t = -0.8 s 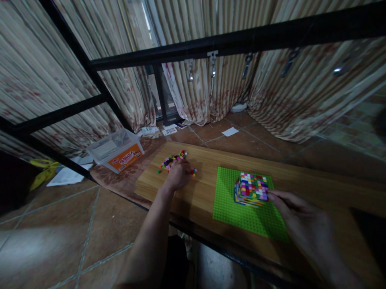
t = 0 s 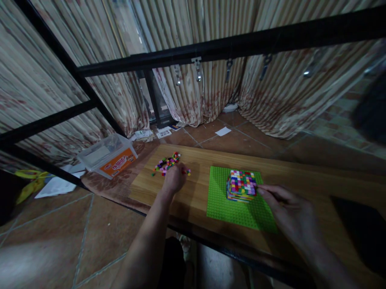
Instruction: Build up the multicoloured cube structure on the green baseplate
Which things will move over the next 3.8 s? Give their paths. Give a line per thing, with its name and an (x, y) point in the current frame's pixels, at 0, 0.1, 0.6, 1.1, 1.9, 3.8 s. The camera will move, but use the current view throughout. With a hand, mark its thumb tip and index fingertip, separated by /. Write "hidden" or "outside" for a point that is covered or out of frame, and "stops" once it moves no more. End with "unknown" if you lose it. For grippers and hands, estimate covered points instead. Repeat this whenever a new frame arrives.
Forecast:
small red building brick: hidden hidden (247, 190) (265, 193) (259, 188) hidden
left hand: (183, 173)/(186, 172) (185, 171)/(187, 169) (248, 196)/(254, 181) (265, 199)/(270, 174) (232, 179)/(229, 172) (203, 179)/(205, 180)
right hand: (259, 191)/(256, 189) (261, 189)/(258, 188) (262, 202)/(257, 192) (270, 195)/(267, 194) (257, 186)/(256, 190) (257, 186)/(258, 185)

